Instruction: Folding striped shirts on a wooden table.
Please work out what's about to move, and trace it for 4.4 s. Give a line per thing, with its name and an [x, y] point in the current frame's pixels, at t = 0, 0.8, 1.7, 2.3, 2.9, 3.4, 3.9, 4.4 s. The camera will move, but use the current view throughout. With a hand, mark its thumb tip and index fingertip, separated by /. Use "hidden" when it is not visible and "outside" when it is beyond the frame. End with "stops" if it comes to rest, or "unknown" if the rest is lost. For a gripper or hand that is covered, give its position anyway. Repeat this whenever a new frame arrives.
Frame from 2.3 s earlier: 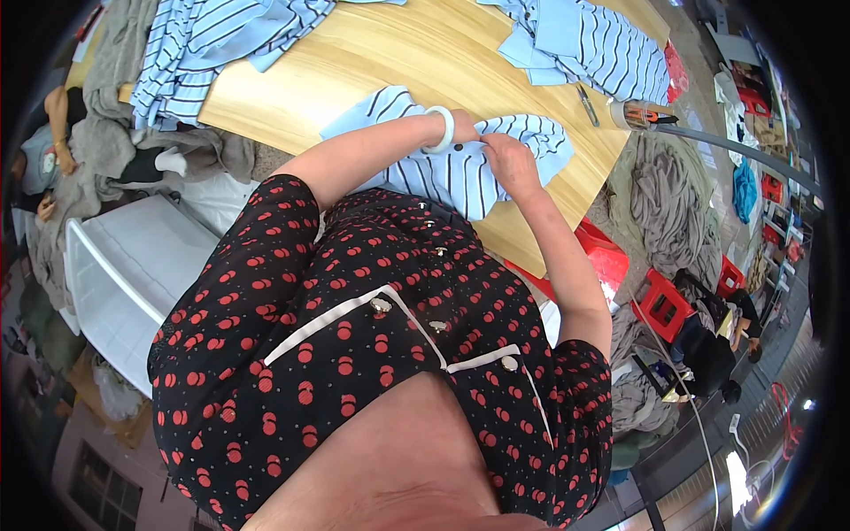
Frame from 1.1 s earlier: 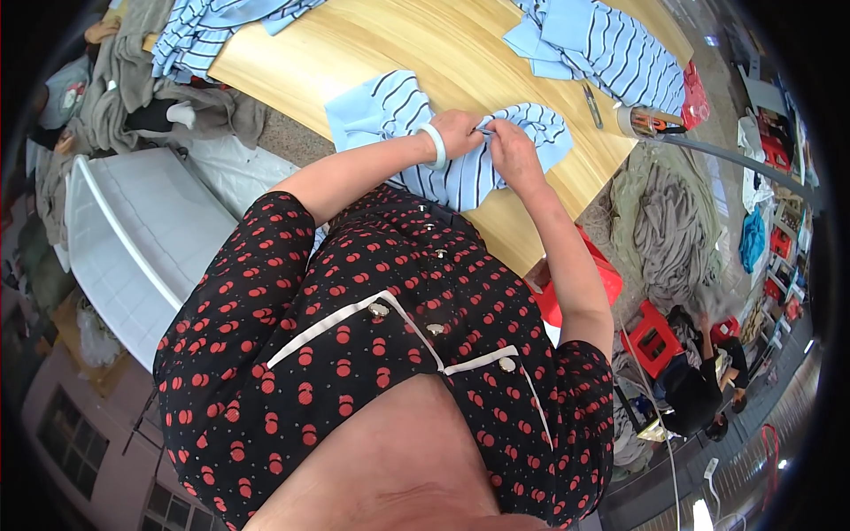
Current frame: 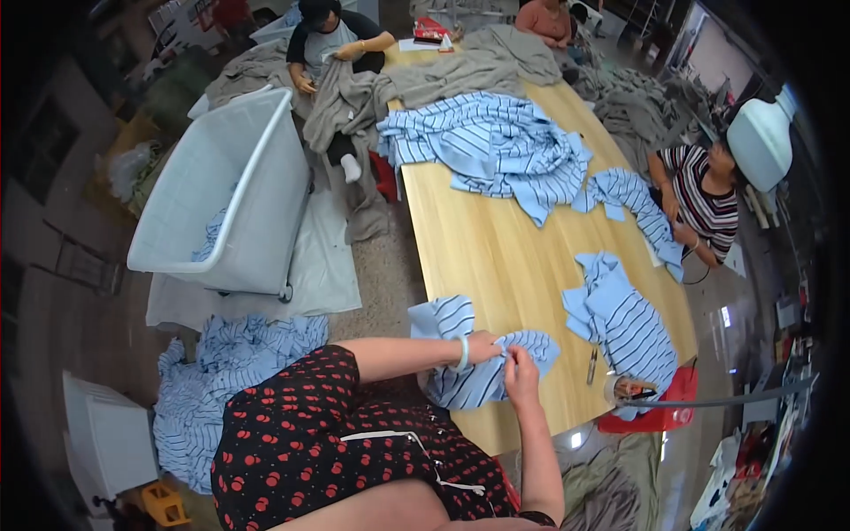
light blue striped polo shirt: [478, 361] [399, 341] [118, 413] hidden hidden hidden hidden hidden
light blue striped polo shirt: hidden hidden hidden hidden [466, 134] [483, 114] [509, 180] [494, 257]
left hand: [503, 350]/[499, 352] [410, 318]/[415, 320] [128, 413]/[122, 418] [381, 230]/[384, 234] [436, 144]/[434, 140] [449, 117]/[450, 117] [493, 257]/[492, 264] [508, 248]/[514, 241]
right hand: [513, 360]/[512, 351] [415, 316]/[415, 310] [349, 335]/[348, 331] [464, 366]/[464, 366] [475, 360]/[475, 366] [478, 331]/[477, 340] [515, 239]/[516, 234] [508, 375]/[505, 356]

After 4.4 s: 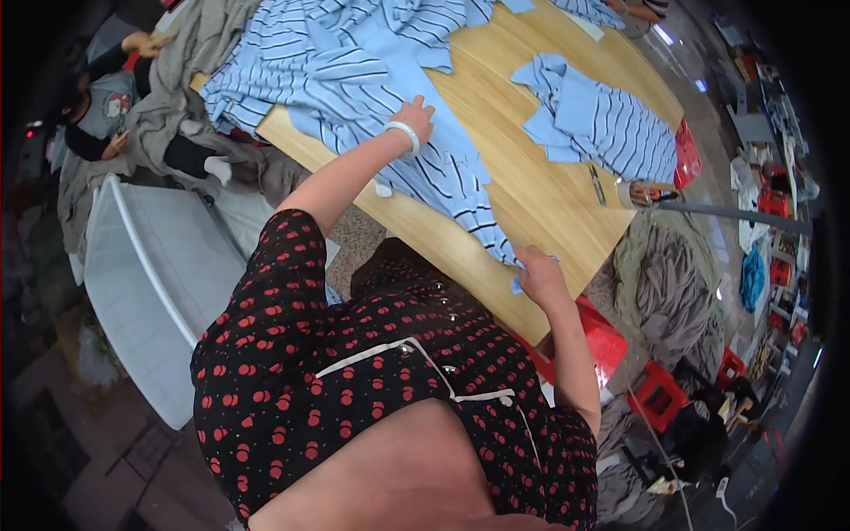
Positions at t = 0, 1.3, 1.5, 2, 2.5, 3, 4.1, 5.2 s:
light blue striped polo shirt: [425, 153] [656, 313] [669, 310] [484, 220] [486, 219] [500, 221] stops
left hand: [429, 124]/[430, 111] [784, 379]/[788, 360] unknown
right hand: [528, 271]/[513, 253] [562, 327]/[572, 307] [558, 317]/[566, 295] [520, 289]/[525, 283] [438, 233]/[433, 227] [449, 212]/[446, 209] [459, 196]/[460, 189] [457, 198]/[455, 192]

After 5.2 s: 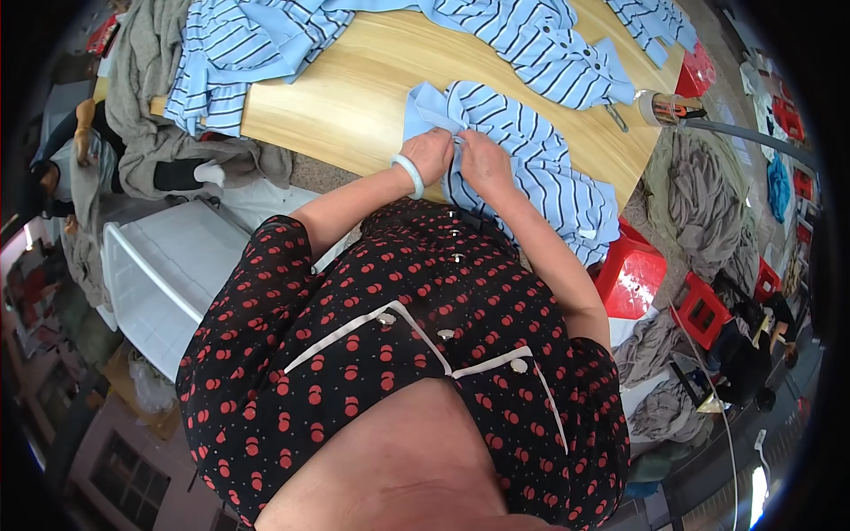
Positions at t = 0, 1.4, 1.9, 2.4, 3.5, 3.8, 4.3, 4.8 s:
left hand: [453, 142]/[443, 144] [441, 168]/[443, 158] [437, 153]/[430, 147] [447, 143]/[441, 142] [445, 151]/[439, 145] [440, 149]/[438, 146] stops
right hand: [467, 145]/[463, 138] [449, 183]/[451, 179] [448, 166]/[449, 163] [456, 159]/[453, 153] [459, 151]/[457, 149] stops

